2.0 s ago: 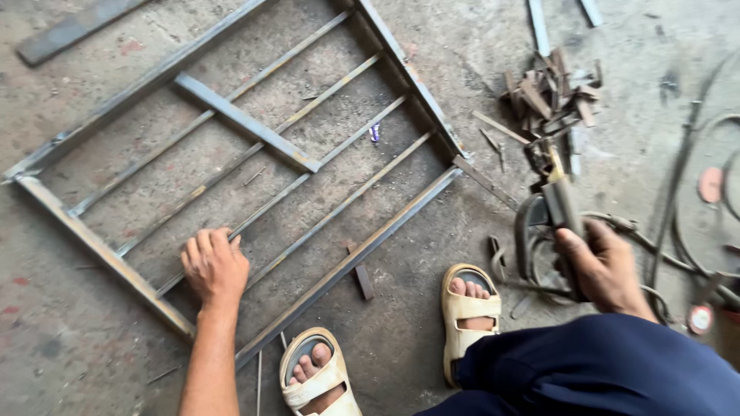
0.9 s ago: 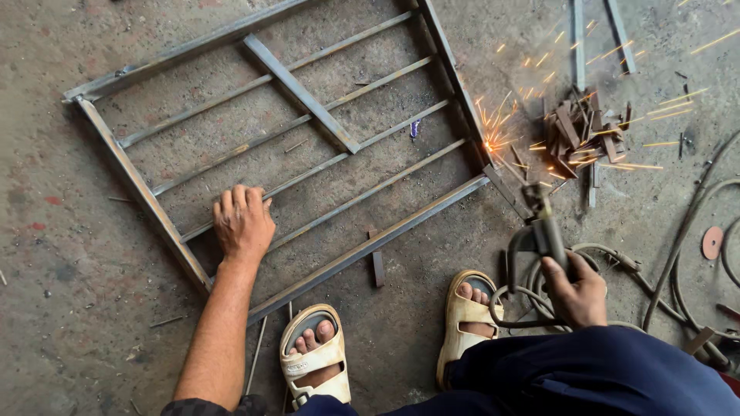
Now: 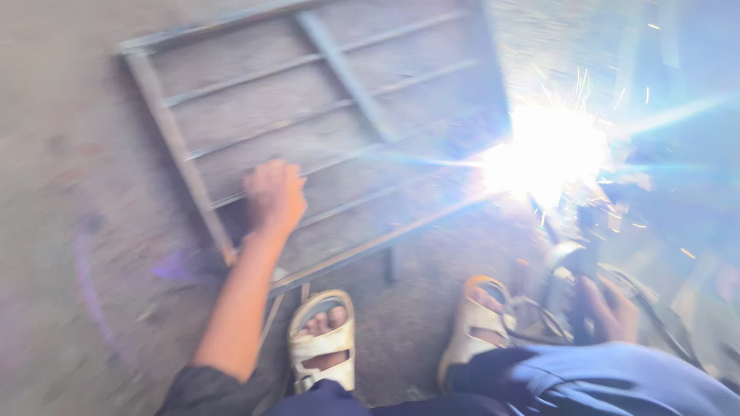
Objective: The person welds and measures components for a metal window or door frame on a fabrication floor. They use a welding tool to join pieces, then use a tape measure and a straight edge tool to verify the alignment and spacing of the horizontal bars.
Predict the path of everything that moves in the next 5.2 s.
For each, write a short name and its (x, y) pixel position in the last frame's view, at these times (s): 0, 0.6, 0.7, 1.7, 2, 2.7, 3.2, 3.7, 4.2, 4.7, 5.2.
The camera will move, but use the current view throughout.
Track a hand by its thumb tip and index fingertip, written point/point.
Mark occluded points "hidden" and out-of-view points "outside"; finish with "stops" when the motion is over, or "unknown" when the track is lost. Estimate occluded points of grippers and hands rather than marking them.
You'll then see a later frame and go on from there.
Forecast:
welding electrode holder: (582, 260) (587, 262) (588, 263) (345, 249) (311, 258) (305, 261) (313, 257) (405, 187) (469, 219) (471, 222) (475, 218)
left hand: (304, 181)/(297, 172) (299, 180)/(291, 167) (299, 179)/(292, 168) (287, 189)/(287, 180) (294, 187)/(284, 176) (283, 199)/(279, 183) (300, 202)/(286, 184) (290, 188)/(285, 180) (279, 181)/(277, 174) stops
right hand: (586, 282)/(578, 281) (590, 274)/(581, 270) (592, 276)/(582, 271) (367, 262)/(366, 253) (332, 276)/(337, 254) (323, 278)/(324, 257) (331, 274)/(331, 254) (421, 205)/(421, 209) (479, 237)/(473, 239) stops

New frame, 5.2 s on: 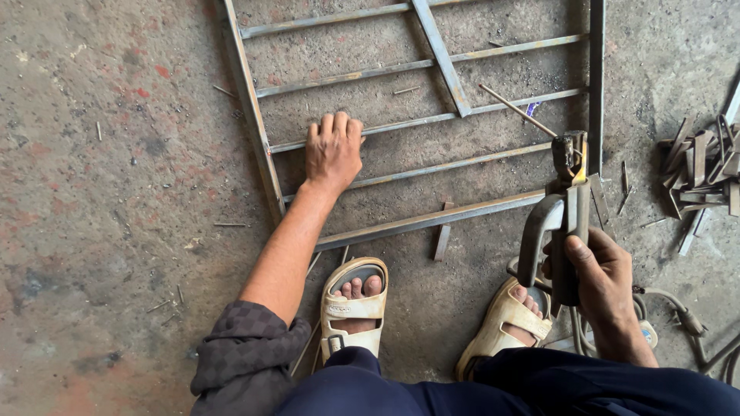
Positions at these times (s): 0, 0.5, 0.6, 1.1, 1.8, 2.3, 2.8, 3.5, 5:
welding electrode holder: (570, 217) (578, 216) (578, 215) outside outside (655, 74) stops
short flat steel bar: (439, 51) (439, 51) (439, 51) (439, 51) (439, 51) (429, 33) (421, 38) (414, 27) (413, 38)
right hand: (572, 240)/(560, 236) (580, 240)/(566, 232) (581, 239)/(567, 232) (738, 215)/(729, 218) (709, 51)/(721, 29) (432, 57)/(453, 48) (421, 55)/(429, 63) (413, 48)/(425, 52) (412, 73)/(438, 68)

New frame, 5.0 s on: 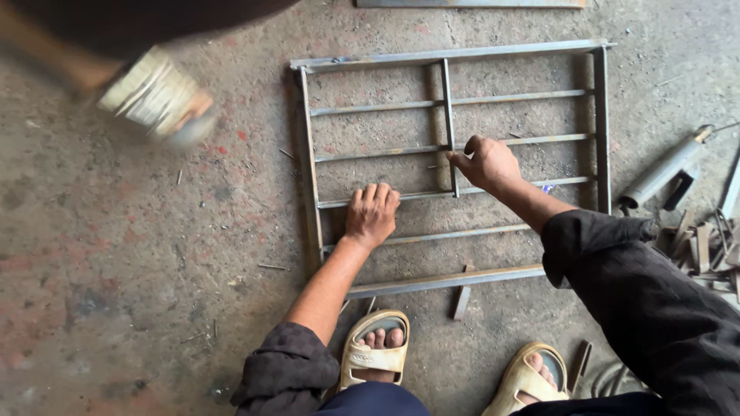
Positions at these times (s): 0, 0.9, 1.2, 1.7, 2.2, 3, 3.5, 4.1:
short flat steel bar: (450, 127) (442, 118) (445, 120) (445, 125) (445, 121) (533, 154) (587, 350) (571, 352)
flat steel bar with rusty tip: (732, 187) (732, 187) (732, 187) (732, 187) (732, 187) (732, 187) (732, 187) outside
left hand: (393, 200)/(391, 197) (398, 198)/(391, 193) (396, 201)/(393, 191) (393, 206)/(392, 195) (397, 204)/(395, 192) (398, 207)/(394, 199) (389, 206)/(381, 197) (377, 199)/(366, 193)
right hand: (450, 156)/(471, 152) (453, 135)/(456, 141) (435, 114)/(453, 123) (438, 120)/(451, 121) (439, 113)/(455, 117) (530, 153)/(542, 156) (605, 373)/(606, 369) outside

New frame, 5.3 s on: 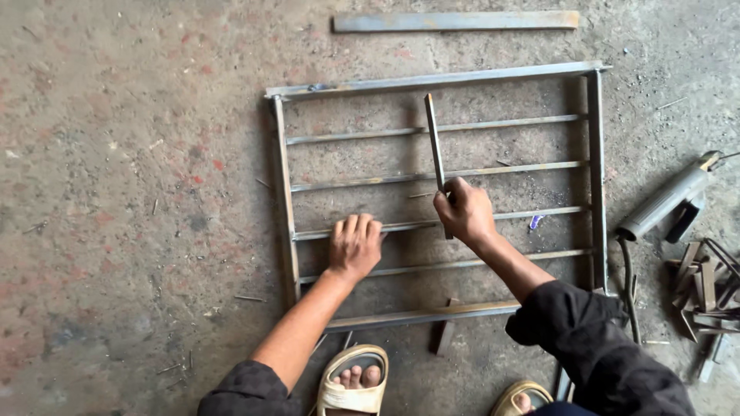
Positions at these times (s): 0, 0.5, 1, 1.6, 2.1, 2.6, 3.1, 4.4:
flat steel bar with rusty tip: (438, 165) (422, 160) (427, 153) (426, 156) stops
right hand: (438, 193)/(445, 193) (422, 186)/(429, 186) (423, 178)/(432, 182) (424, 181)/(432, 186) (421, 183)/(431, 184) (422, 195)/(430, 189) (427, 196)/(434, 191) (422, 197)/(431, 198)

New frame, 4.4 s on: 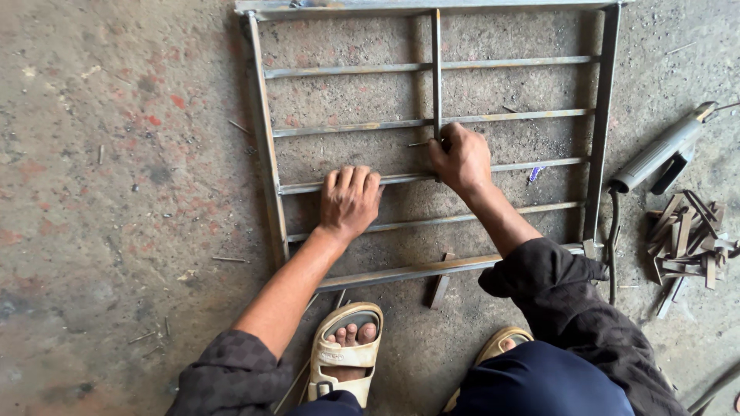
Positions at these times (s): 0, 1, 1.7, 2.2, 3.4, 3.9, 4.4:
welding electrode holder: (659, 150) (659, 150) (659, 150) (659, 150) (659, 150) (681, 173) (573, 328)
flat steel bar with rusty tip: (438, 95) (446, 89) (446, 106) (455, 280) (403, 323) stops
right hand: (434, 141)/(443, 142) (445, 144)/(453, 149) (450, 143)/(455, 150) (467, 315)/(471, 311) (686, 160)/(701, 170) (664, 160)/(659, 163) (555, 344)/(555, 299)

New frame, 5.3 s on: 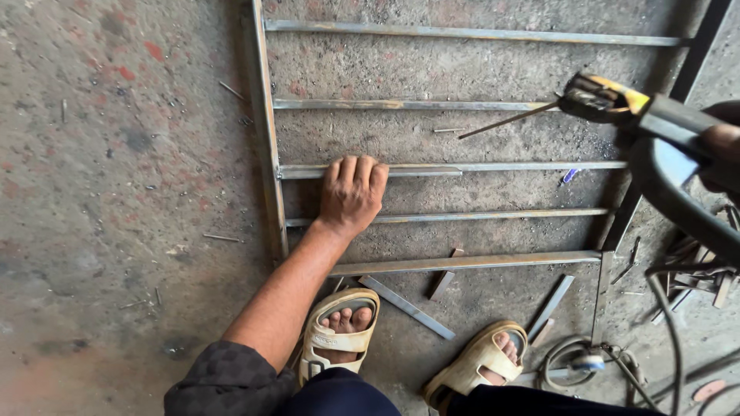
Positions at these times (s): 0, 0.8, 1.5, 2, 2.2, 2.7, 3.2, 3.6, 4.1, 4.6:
welding electrode holder: (676, 125) (604, 137) (596, 127) (694, 232) (726, 268) outside outside outside hidden hidden
left hand: (376, 170)/(375, 172) (371, 185)/(371, 175) (370, 180)/(370, 173) (371, 178)/(372, 174) (363, 175)/(367, 170) (350, 165)/(349, 164) (336, 169)/(329, 169) (342, 178)/(340, 172) (351, 184)/(353, 175) (343, 188)/(354, 176)
right hand: (667, 151)/(647, 162) (628, 132)/(614, 152) (615, 118)/(608, 146) unknown

